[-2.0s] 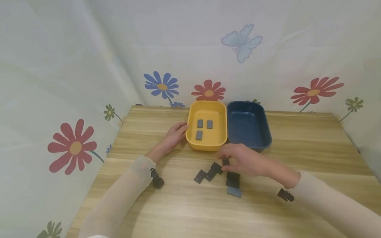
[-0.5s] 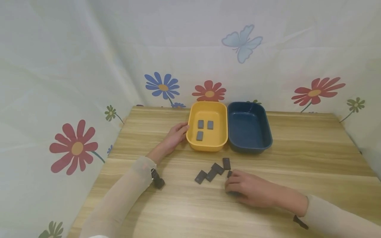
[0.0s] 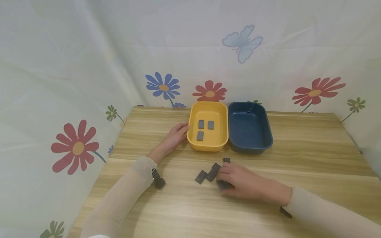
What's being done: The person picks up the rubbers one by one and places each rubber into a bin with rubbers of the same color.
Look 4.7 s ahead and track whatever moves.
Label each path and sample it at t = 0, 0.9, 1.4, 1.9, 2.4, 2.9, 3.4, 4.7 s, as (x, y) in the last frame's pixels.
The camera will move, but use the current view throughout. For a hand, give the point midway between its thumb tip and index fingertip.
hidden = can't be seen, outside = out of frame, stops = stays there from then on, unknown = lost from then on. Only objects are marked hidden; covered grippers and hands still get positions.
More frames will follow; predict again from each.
gray rectangular rubber: (223, 185) (223, 185) (217, 160) (213, 138) (211, 134) stops
right hand: (214, 185) (216, 183) (214, 161) (210, 138) (207, 134) stops

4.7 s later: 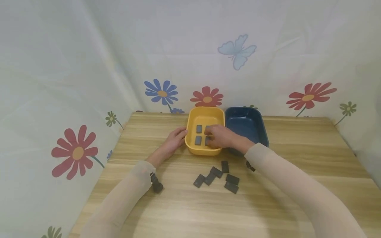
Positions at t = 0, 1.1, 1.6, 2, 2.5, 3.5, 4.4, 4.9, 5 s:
left hand: (184, 129) (180, 122) (199, 126) (208, 157) (198, 174) (198, 179) stops
right hand: (202, 139) (239, 122) (257, 113) (260, 115) (259, 120) (256, 122) stops

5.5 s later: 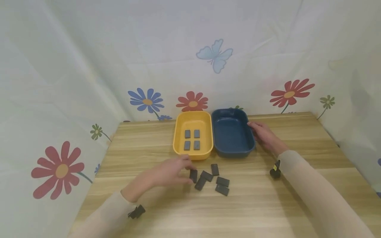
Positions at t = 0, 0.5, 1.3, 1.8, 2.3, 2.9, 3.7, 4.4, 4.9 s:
black rectangular rubber: (193, 176) (205, 155) (216, 122) (218, 122) (220, 125) (221, 125) stops
left hand: (191, 175) (202, 155) (216, 123) (219, 122) (222, 124) (222, 126) stops

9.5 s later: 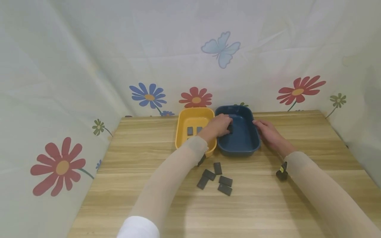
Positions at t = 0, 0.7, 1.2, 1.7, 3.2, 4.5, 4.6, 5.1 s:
black rectangular rubber: (217, 168) (217, 168) (217, 168) (217, 168) (218, 167) (229, 127) (229, 125) (233, 122)
left hand: (225, 128) (230, 120) (230, 120) (220, 154) (214, 167) (231, 130) (231, 127) (233, 124)

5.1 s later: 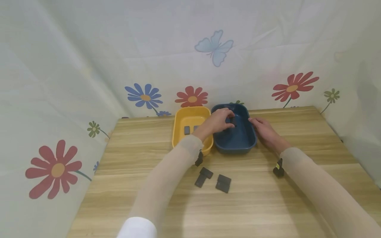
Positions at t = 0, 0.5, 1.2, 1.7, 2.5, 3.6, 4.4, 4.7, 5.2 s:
left hand: (229, 122) (229, 124) (229, 127) (228, 127) (228, 126) (229, 113) (212, 140) (205, 165) (194, 179)

